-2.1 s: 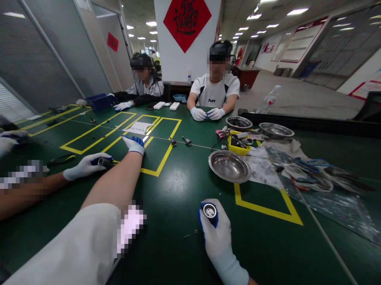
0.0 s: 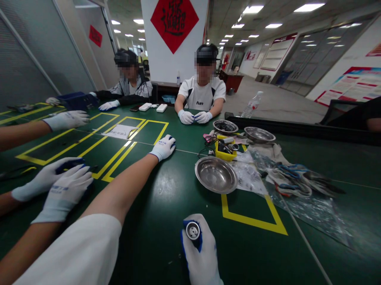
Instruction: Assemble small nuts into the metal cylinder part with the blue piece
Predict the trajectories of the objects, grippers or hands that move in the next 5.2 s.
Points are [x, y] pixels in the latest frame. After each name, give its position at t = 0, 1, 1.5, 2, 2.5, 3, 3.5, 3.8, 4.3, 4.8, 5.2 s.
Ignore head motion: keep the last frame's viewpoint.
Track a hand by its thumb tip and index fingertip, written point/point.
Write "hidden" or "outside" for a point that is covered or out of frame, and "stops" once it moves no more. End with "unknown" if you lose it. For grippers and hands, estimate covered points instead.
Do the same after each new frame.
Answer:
metal cylinder part with blue piece: [193, 231] hidden hidden hidden [194, 228] [194, 225] [196, 224] [200, 224] [205, 227] [198, 237] [192, 242]
left hand: [175, 146]/[175, 143] [146, 135]/[144, 134] [148, 136]/[141, 130] [144, 144]/[139, 142] [149, 150]/[142, 148] [167, 159]/[158, 154] [173, 167]/[166, 161] [174, 166]/[165, 155] [150, 151]/[141, 141] [168, 160]/[160, 152] [167, 170]/[158, 158]

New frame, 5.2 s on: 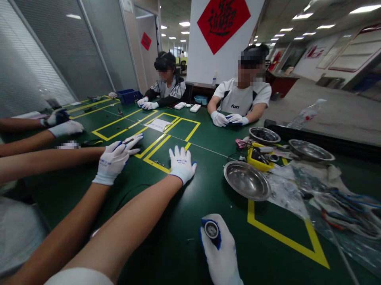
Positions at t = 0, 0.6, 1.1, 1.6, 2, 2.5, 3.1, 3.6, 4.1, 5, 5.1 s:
metal cylinder part with blue piece: [211, 230] [224, 218] [227, 223] [225, 223] [227, 219] [217, 205] [211, 216] [214, 217] stops
left hand: [194, 164]/[187, 152] [199, 177]/[183, 165] [198, 195]/[199, 188] [202, 201]/[209, 207] [197, 201]/[200, 196] [192, 217]/[194, 212] [202, 211]/[200, 201] [208, 220]/[207, 209] [211, 224]/[210, 219] [209, 220]/[210, 216] [210, 220]/[211, 218]
right hand: [202, 226]/[203, 218] [214, 214]/[213, 211] [217, 215]/[217, 212] [217, 217]/[217, 213] [218, 217]/[220, 212] [208, 205]/[208, 203] [201, 215]/[200, 216] [203, 216]/[202, 216] [200, 218]/[202, 222] stops

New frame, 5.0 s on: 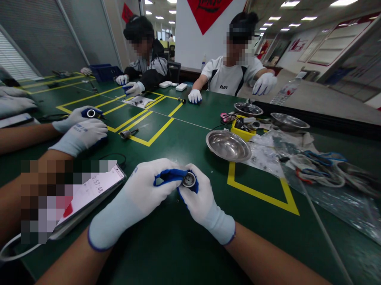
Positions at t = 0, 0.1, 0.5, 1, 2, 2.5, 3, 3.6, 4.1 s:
metal cylinder part with blue piece: [189, 180] [189, 181] [188, 184] [186, 184] [196, 177] [197, 173] [189, 181] [187, 182] [183, 180]
left hand: [183, 180]/[186, 177] [184, 181]/[186, 180] [186, 184]/[187, 186] [186, 184]/[185, 187] [175, 190]/[174, 185] [173, 173]/[176, 172] [184, 180]/[184, 179] [186, 183]/[184, 191] [187, 181]/[178, 174]
right hand: [176, 182]/[177, 182] [176, 182]/[177, 182] [174, 187]/[173, 184] [175, 188]/[176, 165] [185, 176]/[185, 164] [183, 171]/[188, 168] [176, 181]/[178, 175] stops

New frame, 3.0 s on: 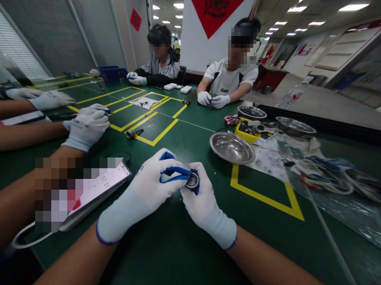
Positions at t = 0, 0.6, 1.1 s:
left hand: [189, 179]/[188, 178] [190, 182]/[188, 190] [191, 180]/[182, 173]

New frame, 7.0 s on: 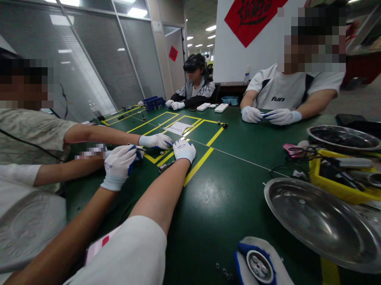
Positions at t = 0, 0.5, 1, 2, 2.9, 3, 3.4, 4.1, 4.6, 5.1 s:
metal cylinder part with blue piece: hidden hidden [254, 259] [248, 246] [263, 245] [263, 244] [264, 246] [267, 253] [249, 265] outside
left hand: [191, 144]/[185, 143] [192, 145]/[183, 142] [186, 144]/[175, 142] [203, 152]/[190, 145] [235, 227]/[221, 196] [241, 247]/[223, 209] [205, 207]/[198, 185] [206, 242]/[200, 213] [195, 242]/[202, 228] [193, 244]/[197, 236]

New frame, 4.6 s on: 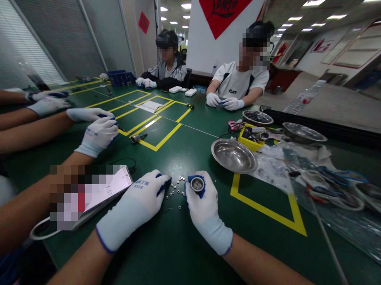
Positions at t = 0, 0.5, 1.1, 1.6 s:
metal cylinder part with blue piece: [197, 185] [197, 195] [198, 191] [183, 174]
left hand: [164, 187]/[169, 180] [162, 190]/[166, 187] [178, 186]/[180, 173] [186, 183]/[184, 170]
right hand: [187, 181]/[188, 180] [186, 193]/[185, 192] [186, 187]/[187, 180] [177, 197]/[198, 166]

